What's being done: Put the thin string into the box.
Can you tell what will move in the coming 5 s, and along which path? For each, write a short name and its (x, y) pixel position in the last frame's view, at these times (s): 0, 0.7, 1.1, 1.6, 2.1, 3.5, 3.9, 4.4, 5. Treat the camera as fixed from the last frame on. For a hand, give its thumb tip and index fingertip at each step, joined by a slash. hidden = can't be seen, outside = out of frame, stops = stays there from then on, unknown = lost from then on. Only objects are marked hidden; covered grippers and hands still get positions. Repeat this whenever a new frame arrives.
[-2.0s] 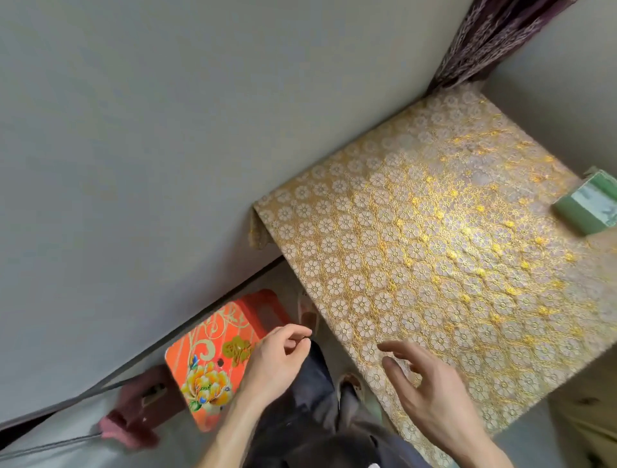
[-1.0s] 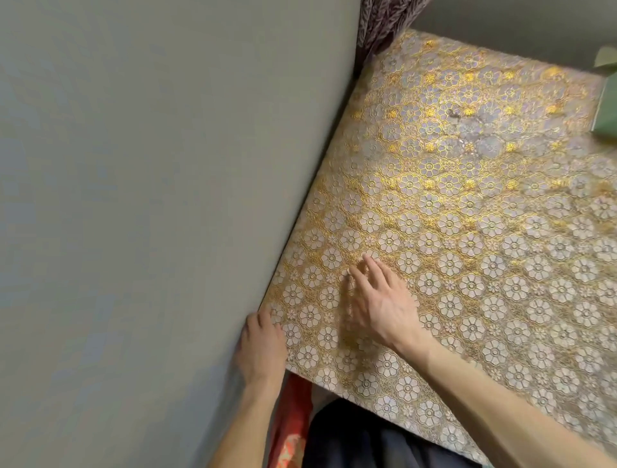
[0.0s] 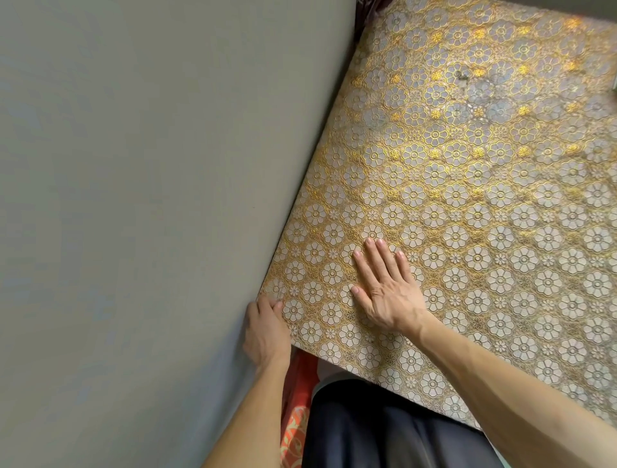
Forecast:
thin silvery string: hidden (292, 295) (321, 321) (366, 362) (425, 415) hidden outside hidden hidden
left hand: (277, 300)/(271, 302) (299, 317)/(292, 314) (335, 329)/(335, 325) (380, 365)/(380, 356) (426, 385)/(424, 373) outside outside outside outside
right hand: (353, 284)/(361, 248) (352, 284)/(360, 246) (360, 320)/(359, 325) (376, 353)/(373, 362) (442, 402)/(443, 392) outside outside outside outside

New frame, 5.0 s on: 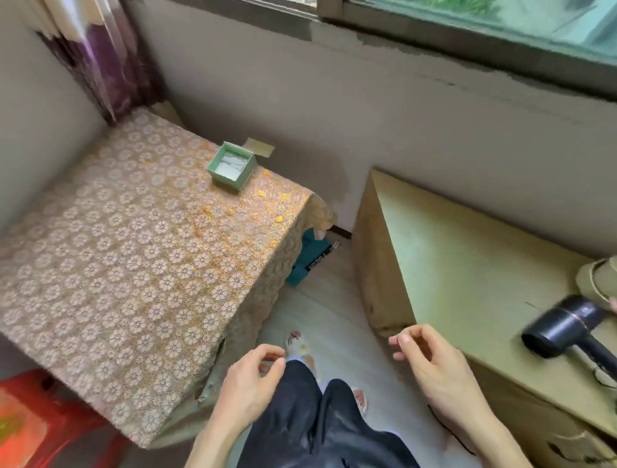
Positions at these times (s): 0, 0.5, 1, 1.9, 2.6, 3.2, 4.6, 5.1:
thin silvery string: hidden (292, 246) (283, 206) (271, 147) (245, 162) (224, 181) (235, 189) (235, 189)
left hand: (282, 363)/(286, 361) (244, 233)/(248, 231) (233, 196)/(232, 192) (249, 133)/(265, 139) (204, 141)/(207, 142) (196, 150)/(197, 151) (233, 161)/(202, 151) (241, 164)/(205, 150)
right hand: (402, 336)/(399, 350) (314, 208)/(308, 212) (264, 133)/(270, 140) (254, 103)/(257, 108) (239, 134)/(243, 139) (230, 169)/(238, 175) (237, 135)/(238, 136) (260, 145)/(263, 146)

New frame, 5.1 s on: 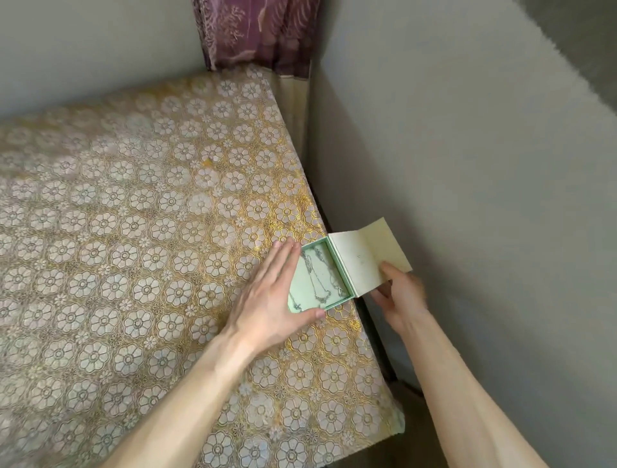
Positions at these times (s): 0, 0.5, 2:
small green box with flap lid: (319, 277) (294, 287) (306, 278)
left hand: (326, 307)/(291, 235) (248, 261)/(255, 257) (259, 319)/(226, 284)
right hand: (381, 263)/(383, 261) (325, 322)/(316, 292) (330, 279)/(341, 244)

